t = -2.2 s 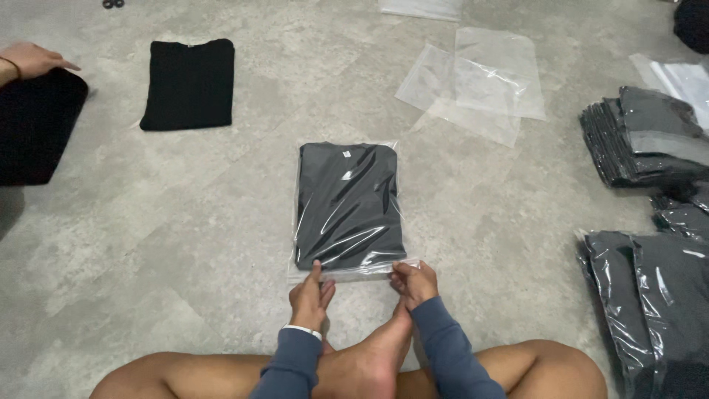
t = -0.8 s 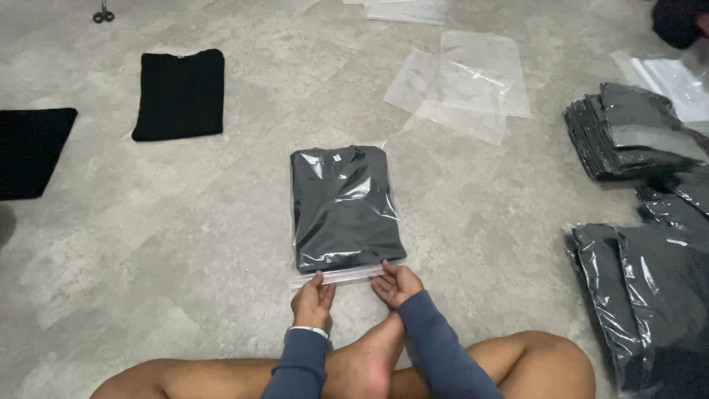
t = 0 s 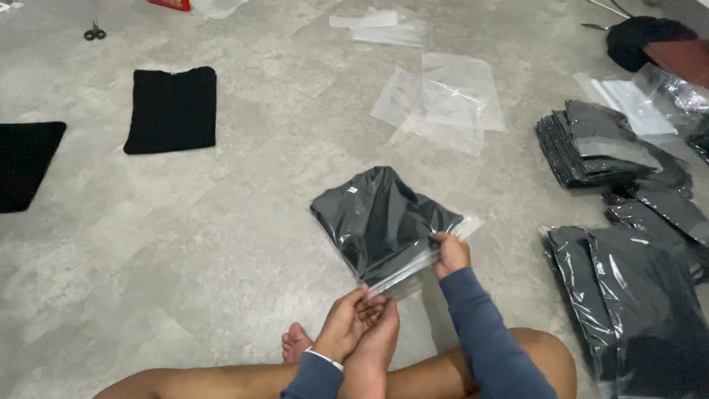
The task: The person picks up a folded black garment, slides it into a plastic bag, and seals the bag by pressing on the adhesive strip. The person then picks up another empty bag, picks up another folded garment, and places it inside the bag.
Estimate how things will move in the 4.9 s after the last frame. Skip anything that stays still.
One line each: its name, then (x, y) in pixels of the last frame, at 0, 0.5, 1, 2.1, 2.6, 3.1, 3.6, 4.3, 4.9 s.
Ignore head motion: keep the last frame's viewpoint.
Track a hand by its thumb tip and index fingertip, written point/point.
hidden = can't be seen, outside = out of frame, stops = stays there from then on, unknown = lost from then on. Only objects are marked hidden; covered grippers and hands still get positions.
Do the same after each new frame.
black shirt packed in clear bag: (385, 227) (597, 203) (596, 306) stops
folded black shirt: (173, 110) (173, 110) (173, 110) (173, 110) (173, 110) (175, 108) (211, 233) (234, 277) (262, 282)
clear plastic bag: (427, 112) (427, 112) (427, 112) (385, 149) (360, 204) (343, 194) (340, 200) (350, 199) (350, 199)
left hand: (368, 291)/(376, 300) (397, 309)/(402, 318) (314, 265)/(305, 255) (318, 265)/(299, 248) (253, 203)/(240, 193) (226, 162)/(205, 144) (270, 287)/(251, 279) (210, 314)/(188, 316) (266, 308)/(263, 267)
right hand: (433, 240)/(441, 239) (673, 184)/(678, 182) (683, 311)/(708, 300) (359, 189)/(373, 189) (350, 255)/(363, 237) (346, 249)/(362, 231) (358, 252)/(360, 231) (278, 305)/(292, 282) (271, 272)/(263, 257)

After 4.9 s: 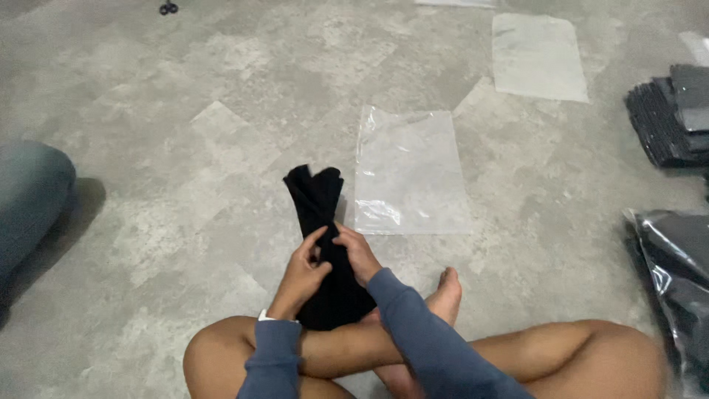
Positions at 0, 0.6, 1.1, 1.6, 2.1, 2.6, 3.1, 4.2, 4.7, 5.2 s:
folded black shirt: (325, 249) (535, 322) (463, 311) (414, 307) (417, 312) (407, 300) (401, 315) (401, 281) (410, 274) (407, 238)
clear plastic bag: (410, 172) (409, 170) (369, 185) (361, 184) (355, 187) (357, 185) (353, 197) (376, 227) (402, 235) (405, 229)
left hand: (330, 274)/(326, 235) (394, 238)/(397, 225) (381, 246)/(379, 249) (377, 247)/(376, 248) (368, 250)/(365, 238) (373, 253)/(358, 222) (377, 243)/(382, 231) (367, 260)/(339, 241) (411, 281)/(384, 251) (398, 291)/(362, 258)
right hand: (333, 240)/(325, 225) (543, 315)/(538, 302) (458, 287)/(456, 276) (405, 285)/(414, 280) (412, 290)/(422, 282) (407, 286)/(408, 273) (390, 297)/(394, 294) (443, 263)/(419, 243) (411, 243)/(417, 224) (405, 208)/(413, 194)

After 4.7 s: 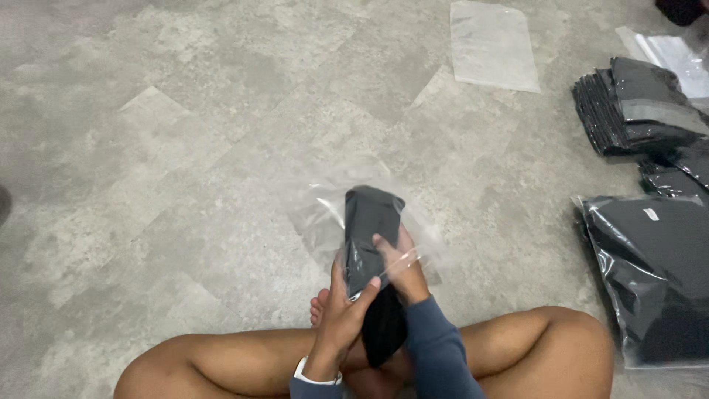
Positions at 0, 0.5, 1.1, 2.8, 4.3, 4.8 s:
folded black shirt: (374, 272) (371, 234) (362, 222) (367, 199) stops
clear plastic bag: (366, 231) (368, 224) (366, 216) (369, 201) (369, 207) (365, 205)
left hand: (375, 282)/(347, 250) (362, 292)/(323, 258) (371, 289)/(357, 255) (382, 188)/(356, 165) (389, 262)/(400, 229) (357, 255)/(329, 226)
right hand: (375, 239)/(380, 219) (368, 203)/(376, 187) (384, 248)/(387, 228) (362, 259)/(352, 248) (408, 248)/(423, 242) (402, 260)/(414, 243)

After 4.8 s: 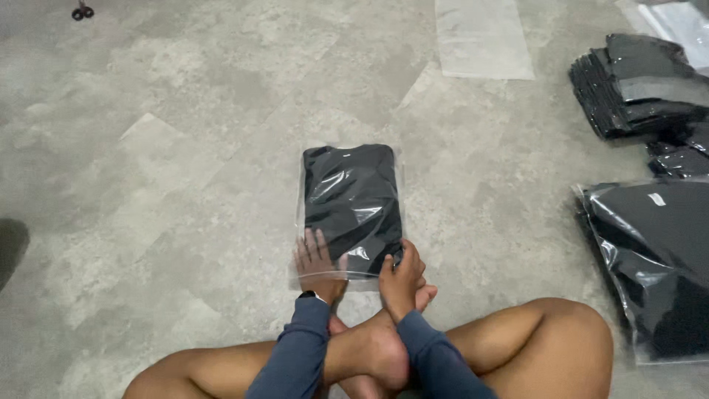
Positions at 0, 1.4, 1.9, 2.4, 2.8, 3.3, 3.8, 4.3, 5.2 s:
folded black shirt: (352, 208) (343, 198) (345, 197) stops
clear plastic bag: (352, 212) (345, 201) (347, 201) (353, 200) stops
left hand: (348, 261)/(318, 235) (377, 251)/(334, 222) (337, 294)/(320, 268) (305, 271)/(291, 275) (306, 275)/(304, 274) (328, 272)/(313, 265) (344, 263)/(343, 267) (342, 265)/(342, 270) (348, 265)/(344, 274)
right hand: (392, 264)/(404, 245) (408, 265)/(420, 257) (417, 263)/(413, 263) (416, 257)/(411, 257) (413, 252)/(422, 242) (385, 255)/(381, 259) (382, 259)/(379, 257) (381, 256)/(382, 261) (385, 255)/(387, 263)

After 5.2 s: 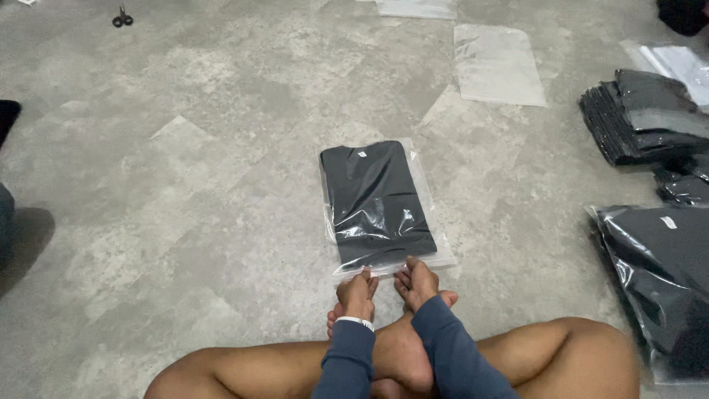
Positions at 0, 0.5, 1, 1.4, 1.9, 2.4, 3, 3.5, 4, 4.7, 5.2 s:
folded black shirt: (376, 205) (377, 205) (374, 204) (376, 204) (380, 206) (422, 231) outside (699, 280) (695, 275) outside outside
clear plastic bag: (379, 208) (380, 208) (378, 208) (379, 208) (383, 209) (428, 235) outside (708, 289) outside outside outside
left hand: (370, 272)/(364, 282) (367, 269)/(365, 278) (368, 275)/(363, 282) (364, 271)/(359, 278) (356, 266)/(353, 278) (397, 294)/(387, 295) (701, 251)/(661, 238) (598, 342)/(600, 346) (522, 302)/(527, 307) (492, 297)/(492, 303) (410, 242)/(396, 218)
right hand: (407, 264)/(408, 272) (405, 265)/(406, 268) (411, 262)/(411, 266) (421, 261)/(421, 265) (420, 258)/(429, 263) (481, 259)/(484, 255) outside outside outside outside (615, 227)/(633, 214)

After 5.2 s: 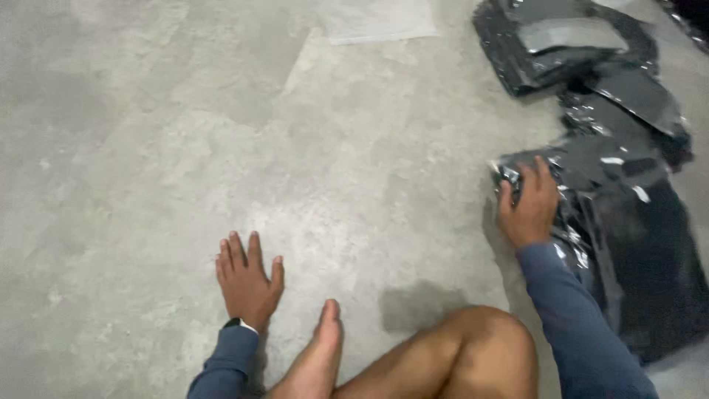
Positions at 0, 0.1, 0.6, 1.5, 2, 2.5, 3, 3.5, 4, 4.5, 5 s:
clear plastic bag: (379, 18) (379, 18) outside (368, 82) (322, 194) (288, 201) (275, 215) (277, 225) stops
left hand: (280, 266)/(255, 241) (281, 266)/(254, 240) (283, 263)/(256, 239) (277, 265)/(253, 241) (237, 369)/(224, 338) (246, 362)/(228, 341) (247, 366)/(228, 344) (263, 385)/(249, 367) outside outside outside
right hand: (505, 189)/(522, 172) (457, 172)/(467, 154) (321, 65)/(345, 46) (313, 148)/(324, 123) (308, 270)/(302, 247) (282, 297)/(286, 263) (292, 288)/(305, 247) (290, 353)/(317, 329) outside outside (269, 348)/(279, 309)

